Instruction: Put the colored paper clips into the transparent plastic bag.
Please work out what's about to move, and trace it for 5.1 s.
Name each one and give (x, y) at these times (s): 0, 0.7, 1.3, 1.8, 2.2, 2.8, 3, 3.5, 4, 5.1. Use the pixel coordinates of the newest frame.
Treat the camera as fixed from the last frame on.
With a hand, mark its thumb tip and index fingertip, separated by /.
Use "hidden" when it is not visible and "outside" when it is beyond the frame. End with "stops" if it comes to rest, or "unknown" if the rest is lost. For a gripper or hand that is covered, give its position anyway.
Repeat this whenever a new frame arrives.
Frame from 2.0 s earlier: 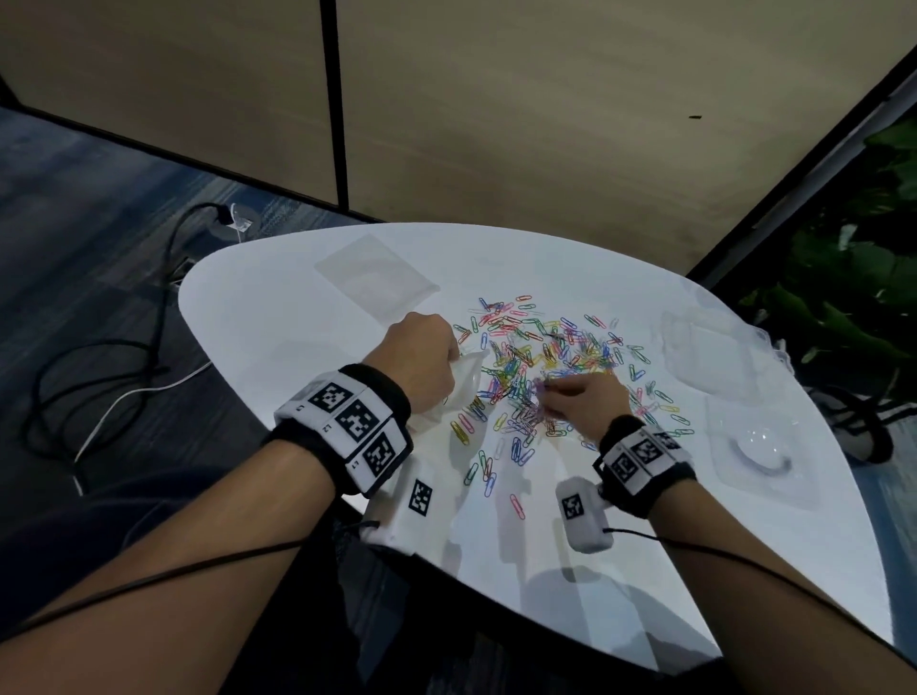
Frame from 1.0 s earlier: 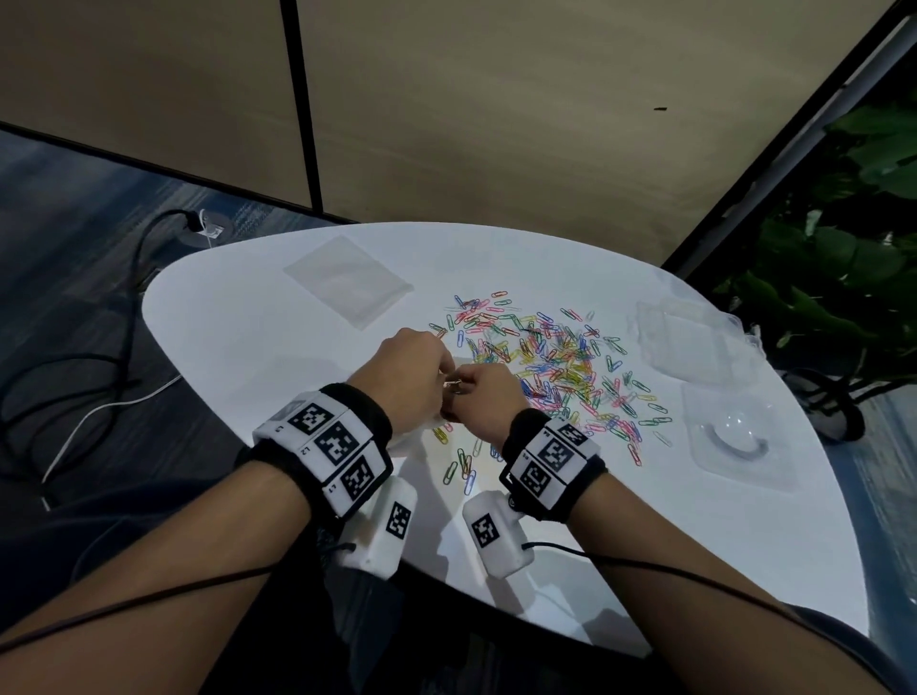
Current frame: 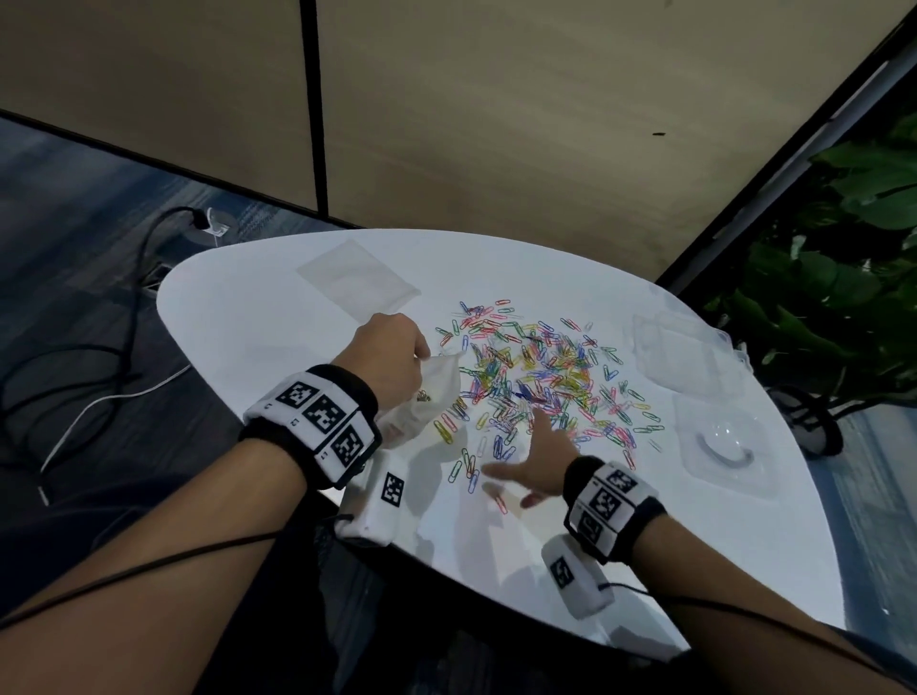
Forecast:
transparent plastic bag: (427, 397) (412, 396) (435, 397) (418, 392) (403, 382) (414, 384) (419, 382) (411, 408) (414, 380) (417, 387)
bunch of colored paper clips: hidden (503, 414) (482, 356) hidden hidden hidden hidden hidden hidden hidden
bunch of colored paper clips: hidden hidden hidden hidden hidden (488, 428) (505, 397) (429, 369) hidden hidden
left hand: (407, 362)/(426, 357) (390, 365)/(412, 359) (413, 363)/(434, 361) (396, 349)/(414, 347) (378, 347)/(399, 343) (385, 355)/(409, 357) (388, 357)/(413, 361) (410, 361)/(430, 360) (381, 352)/(405, 357) (393, 365)/(414, 367)
right hand: (482, 471)/(526, 407) (507, 424)/(503, 407) (493, 355)/(487, 353) (480, 362)/(459, 359) (429, 456)/(435, 411) (496, 423)/(489, 434) (510, 404)/(507, 399) (440, 376)/(433, 369) (452, 361)/(451, 357) (512, 422)/(513, 429)

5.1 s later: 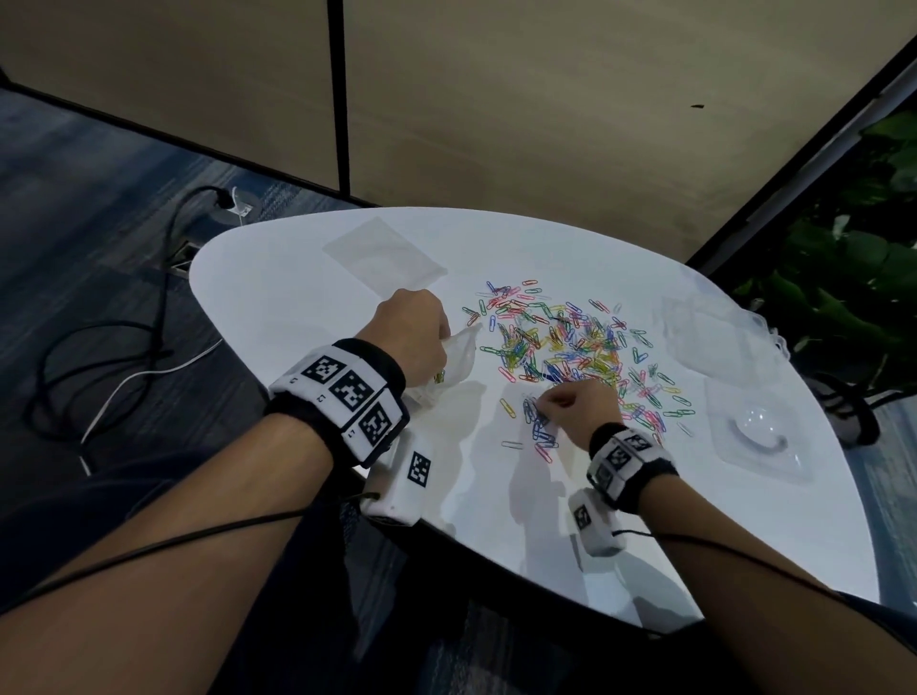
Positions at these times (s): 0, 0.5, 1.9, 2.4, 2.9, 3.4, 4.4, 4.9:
transparent plastic bag: (450, 364) (470, 378) (464, 366) (470, 366) (454, 380) (455, 367) (468, 372) (458, 400)
bunch of colored paper clips: (539, 411) (504, 349) hidden hidden hidden hidden hidden hidden
bunch of colored paper clips: hidden hidden (540, 423) (526, 342) hidden hidden hidden hidden
bunch of colored paper clips: hidden hidden hidden hidden hidden hidden (584, 382) (488, 373)
left hand: (426, 342)/(446, 344) (451, 350)/(472, 360) (438, 341)/(463, 351) (445, 344)/(467, 350) (444, 342)/(464, 352) (432, 336)/(453, 346) (449, 342)/(470, 348) (469, 348)/(483, 350)
right hand: (540, 403)/(541, 410) (514, 340)/(503, 343) (558, 435)/(548, 437) (537, 345)/(537, 336) (502, 362)/(479, 354) (529, 495)/(521, 439) (588, 385)/(588, 377) (498, 389)/(489, 366)

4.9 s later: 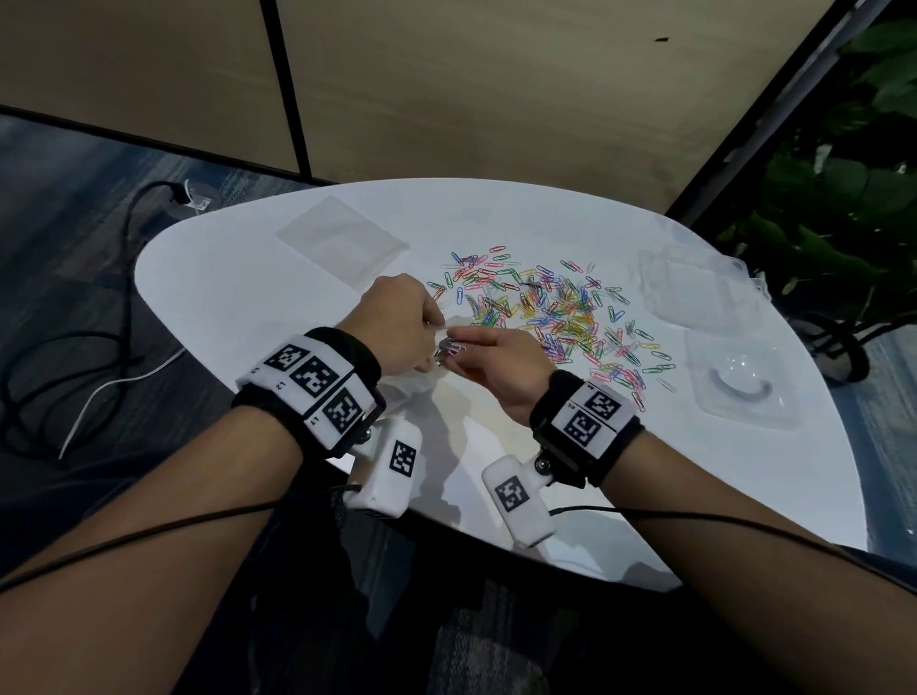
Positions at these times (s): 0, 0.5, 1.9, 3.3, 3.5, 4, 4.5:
transparent plastic bag: (417, 380) (431, 357) stops
bunch of colored paper clips: hidden hidden hidden (548, 378) (535, 361) (527, 351) (482, 276)
left hand: (422, 325)/(440, 325) (412, 315)/(433, 315) (411, 319)/(436, 321) (423, 307)/(439, 308) (420, 304)/(437, 307) (416, 310)/(434, 309) (416, 312)/(435, 312)
right hand: (460, 364)/(450, 340) (536, 336)/(526, 326) (556, 324)/(551, 327) (526, 398)/(558, 367) (518, 379)/(544, 335) (539, 357)/(532, 357) (496, 272)/(484, 274)

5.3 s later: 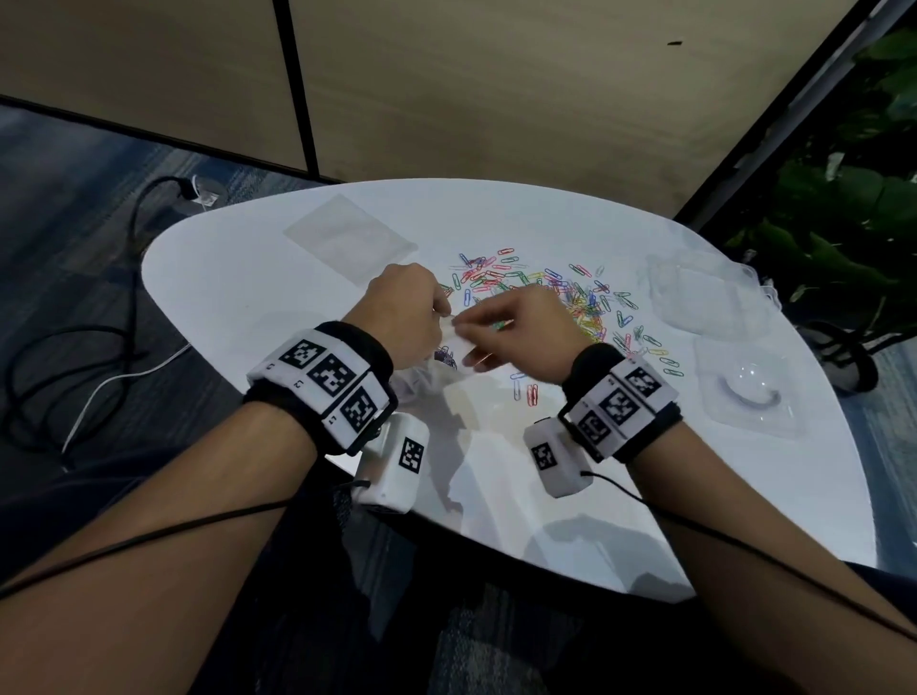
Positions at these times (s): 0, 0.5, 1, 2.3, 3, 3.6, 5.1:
transparent plastic bag: (434, 365) (414, 349) (404, 344) (394, 361) (357, 336) (398, 337) (399, 335)
bunch of colored paper clips: (444, 355) (416, 342) (406, 339) hidden hidden hidden hidden
left hand: (429, 314)/(449, 312) (383, 299)/(401, 300) (365, 300)/(386, 302) (385, 297)/(405, 294) (322, 285)/(345, 286) (368, 303)/(393, 300) (372, 297)/(388, 304)
right hand: (464, 331)/(460, 330) (518, 398)/(537, 366) (502, 339)/(486, 328) (425, 325)/(401, 317) (427, 371)/(421, 329) (523, 337)/(515, 340) (447, 400)/(448, 353)

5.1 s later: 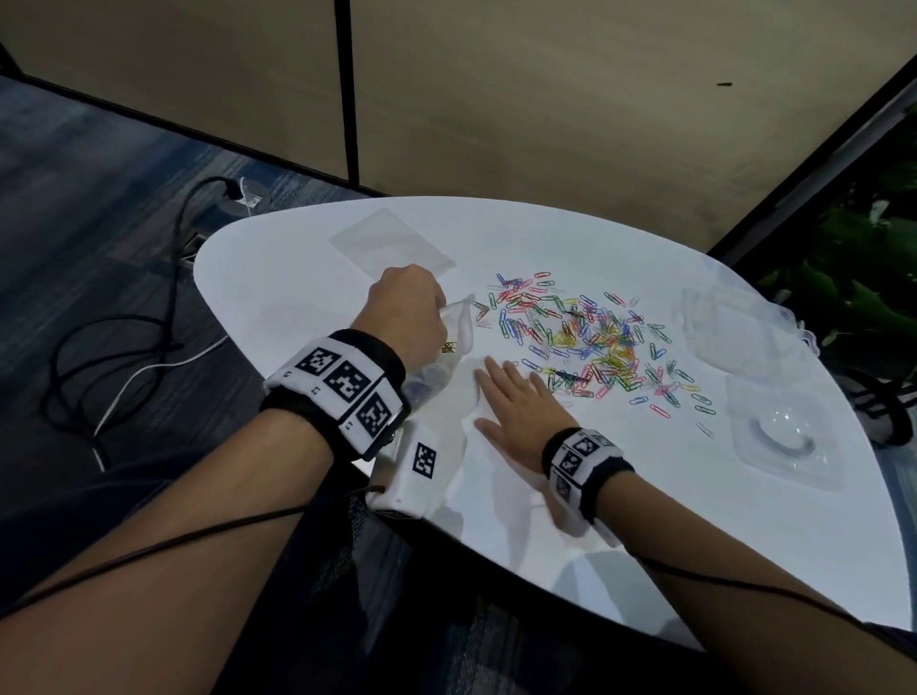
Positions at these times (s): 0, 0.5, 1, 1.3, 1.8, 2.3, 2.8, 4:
transparent plastic bag: (443, 353) (459, 352) (515, 361) (549, 369) (535, 393) (532, 376) (526, 375) (515, 394)
bunch of colored paper clips: hidden hidden (618, 368) (599, 321) (553, 369) hidden hidden hidden
left hand: (422, 313)/(434, 321) (437, 321)/(452, 328) (494, 327)/(508, 337) (530, 343)/(545, 355) (547, 333)/(560, 332) (523, 324)/(537, 325) (513, 330)/(528, 328) (520, 331)/(531, 332)
right hand: (478, 418)/(482, 371) (584, 407)/(570, 383) (620, 371)/(616, 364) (613, 316)/(607, 312) (561, 356)/(551, 353) (647, 404)/(657, 397) (614, 384)/(597, 385) (534, 359)/(520, 353)

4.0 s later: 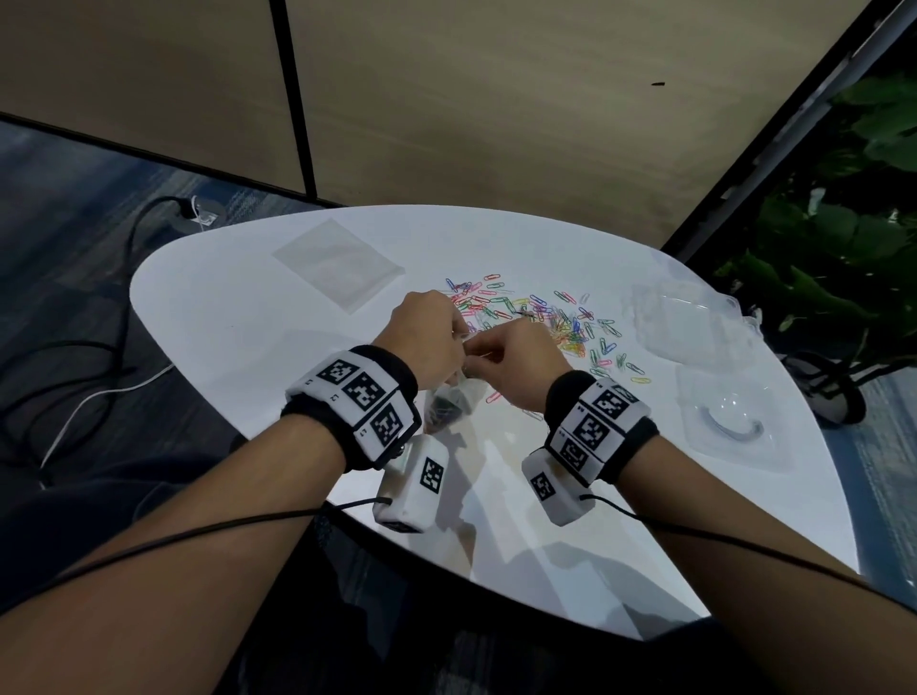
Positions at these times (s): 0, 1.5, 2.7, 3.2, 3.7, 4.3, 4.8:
transparent plastic bag: (451, 397) (464, 379) (444, 380) (434, 384) (444, 383) (478, 399) (468, 368)
bunch of colored paper clips: hidden hidden hidden (537, 347) (541, 327) hidden hidden
left hand: (450, 334)/(465, 335) (445, 335)/(460, 341) (414, 333)/(433, 336) (410, 335)/(427, 339) (429, 334)/(441, 347) (483, 342)/(493, 345) (446, 319)/(463, 319)
right hand: (470, 361)/(457, 356) (528, 325)/(520, 317) (537, 389)/(578, 365) (538, 351)/(536, 360) (550, 316)/(546, 320) (497, 367)/(480, 365) (616, 363)/(628, 350)

